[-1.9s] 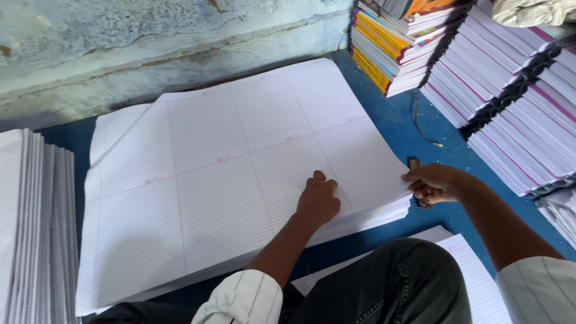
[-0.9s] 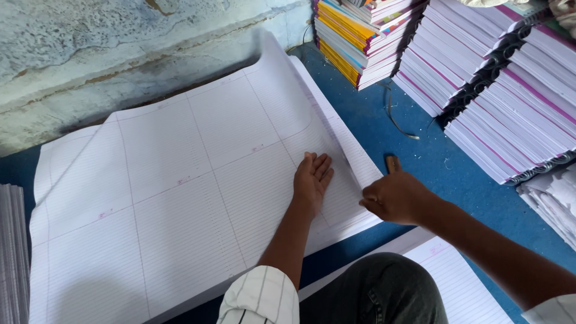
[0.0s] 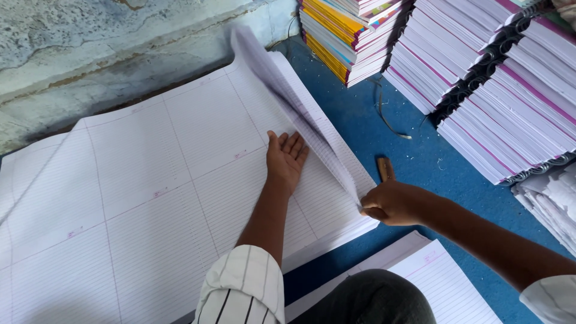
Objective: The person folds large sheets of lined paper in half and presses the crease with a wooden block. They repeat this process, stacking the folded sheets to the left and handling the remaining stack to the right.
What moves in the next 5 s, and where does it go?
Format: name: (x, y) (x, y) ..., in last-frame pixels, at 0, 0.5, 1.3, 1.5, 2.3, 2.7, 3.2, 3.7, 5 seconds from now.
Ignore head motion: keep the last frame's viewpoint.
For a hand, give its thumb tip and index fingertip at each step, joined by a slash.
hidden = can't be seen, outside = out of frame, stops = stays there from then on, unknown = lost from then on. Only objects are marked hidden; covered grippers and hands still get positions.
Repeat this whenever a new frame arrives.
left hand: (268, 134)/(286, 135) (276, 123)/(285, 129) (307, 131)/(288, 131) (308, 132)/(286, 129) (312, 131)/(305, 129) (308, 134)/(309, 133) (307, 135)/(308, 139) (305, 142)/(286, 121) (302, 133)/(306, 144)
right hand: (366, 216)/(364, 214) (367, 215)/(365, 214) (367, 216)/(367, 216) (367, 216)/(366, 215) (368, 216)/(366, 215) (369, 216)/(366, 214) (367, 216)/(366, 214) (367, 215)/(364, 214) (341, 163)/(357, 169)

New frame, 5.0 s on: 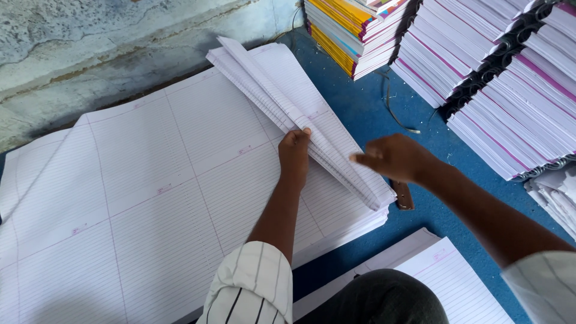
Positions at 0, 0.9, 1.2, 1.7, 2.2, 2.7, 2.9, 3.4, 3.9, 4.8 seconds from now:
bunch of large lined paper sheets: (194, 179) (197, 177) (195, 177) (195, 179) (199, 177) (159, 202) (149, 209) (137, 215) (139, 207) (113, 213)
left hand: (309, 129)/(313, 140) (294, 120)/(292, 122) (296, 117)/(306, 123) (320, 194)/(338, 222) (271, 242)/(280, 263) (235, 159)/(244, 170) (224, 145)/(231, 155) (174, 169)/(173, 173) (114, 210)/(110, 213) (31, 254)/(27, 261)
right hand: (350, 160)/(365, 167) (353, 138)/(354, 141) (357, 152)/(353, 145) (349, 124)/(354, 126) (341, 127)/(349, 126) (267, 144)/(280, 143) (239, 162)/(255, 166) (183, 204)/(193, 208) (176, 204)/(201, 186) (158, 198)/(180, 155)

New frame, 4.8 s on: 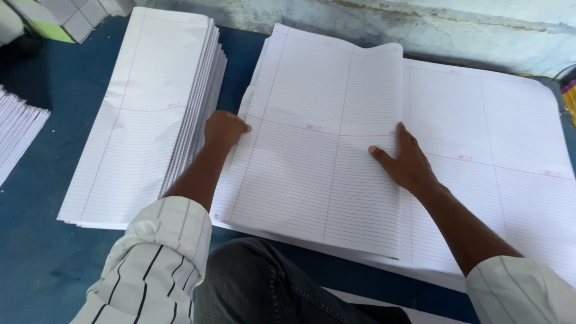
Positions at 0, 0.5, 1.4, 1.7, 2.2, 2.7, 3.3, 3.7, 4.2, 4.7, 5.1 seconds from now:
bunch of large lined paper sheets: (324, 137) (318, 138) (316, 138) (316, 138) (318, 138) (318, 141) (315, 140) stops
brown wooden block: outside outside outside outside outside outside outside outside outside outside (545, 169)
left hand: (250, 127)/(243, 129) (243, 127)/(238, 128) (240, 128)/(236, 127) (240, 128)/(236, 127) (270, 132)/(271, 119) (336, 168)/(328, 128) (330, 170)/(325, 128) (323, 171)/(320, 128) (320, 170)/(316, 128) (323, 170)/(320, 129) (325, 169)/(322, 125)
right hand: (372, 150)/(404, 126) (364, 149)/(396, 125) (378, 140)/(394, 119) (372, 146)/(391, 121) (372, 149)/(377, 132) (369, 149)/(374, 132) (474, 157)/(480, 154) outside/(573, 220) (564, 283)/outside outside (510, 166)/(508, 147)

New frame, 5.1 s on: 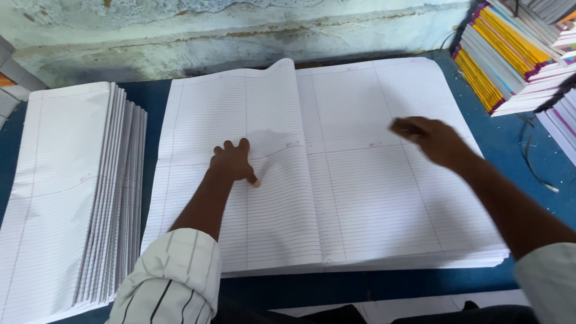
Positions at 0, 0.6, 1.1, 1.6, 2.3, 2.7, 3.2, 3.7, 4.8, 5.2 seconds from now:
brown wooden block: (416, 133) (308, 174) (321, 170) (316, 123) (310, 89) (307, 79) (311, 84) (315, 111) (321, 171) (323, 198)
left hand: (256, 187)/(245, 147) (258, 188)/(254, 144) (258, 189)/(256, 146) (260, 190)/(256, 146) (259, 191)/(255, 147) (260, 192)/(256, 146) (259, 191)/(256, 147) (259, 190)/(256, 148) (263, 190)/(249, 159) (264, 187)/(247, 164)
right hand: (407, 136)/(402, 121) (304, 180)/(289, 166) (319, 174)/(306, 161) (312, 129)/(305, 115) (306, 93)/(305, 80) (301, 80)/(304, 69) (308, 90)/(308, 75) (311, 117)/(308, 102) (318, 177)/(306, 163) (320, 204)/(307, 190)

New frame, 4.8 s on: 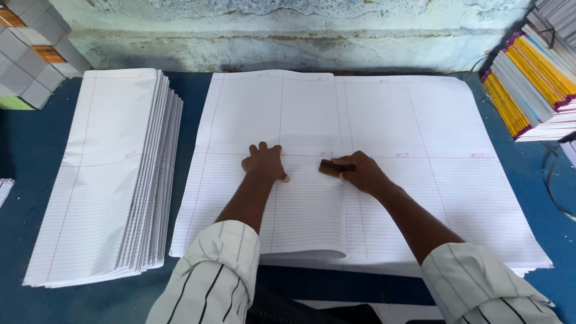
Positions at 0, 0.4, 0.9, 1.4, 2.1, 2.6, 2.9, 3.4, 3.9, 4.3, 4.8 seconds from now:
bunch of large lined paper sheets: (268, 158) (269, 156) (267, 156) (267, 156) (267, 158) (267, 157) (269, 159) (269, 158) (280, 158) (318, 155) (346, 160)
brown wooden block: (347, 171) (348, 197) (348, 229) (348, 248) (412, 186) (424, 183) stops
left hand: (287, 184)/(276, 153) (288, 181)/(274, 158) (287, 179)/(272, 160) (287, 179)/(272, 159) (286, 179)/(269, 154) (274, 174)/(263, 158) (227, 168)/(219, 161) (202, 172)/(188, 164) (213, 174)/(200, 172) (241, 168)/(235, 159) (272, 167)/(268, 160)
right hand: (342, 177)/(331, 162) (343, 202)/(331, 188) (346, 233)/(329, 218) (349, 251)/(330, 239) (417, 185)/(415, 170) (425, 184)/(422, 178) (371, 167)/(375, 159) (333, 151)/(344, 149) (348, 149)/(350, 151) (385, 145)/(387, 148) (404, 139)/(407, 139)

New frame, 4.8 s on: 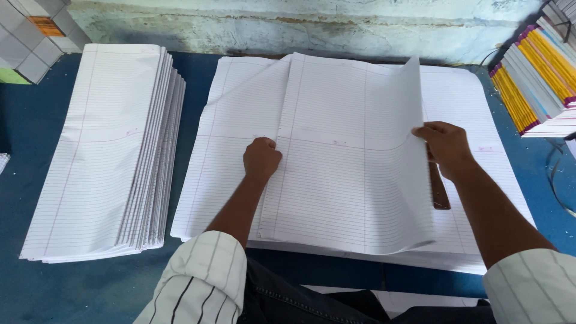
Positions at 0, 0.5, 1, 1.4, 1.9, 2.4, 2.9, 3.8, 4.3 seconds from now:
bunch of large lined paper sheets: (353, 150) (330, 148) (330, 148) (323, 149) (317, 147) stops
right hand: (414, 131)/(417, 131) (369, 136)/(370, 132) (357, 153)/(380, 132) (331, 156)/(352, 132) (310, 159)/(329, 134) (335, 139)/(344, 125) (333, 147)/(344, 128) (330, 151)/(343, 131) (328, 153)/(341, 133)

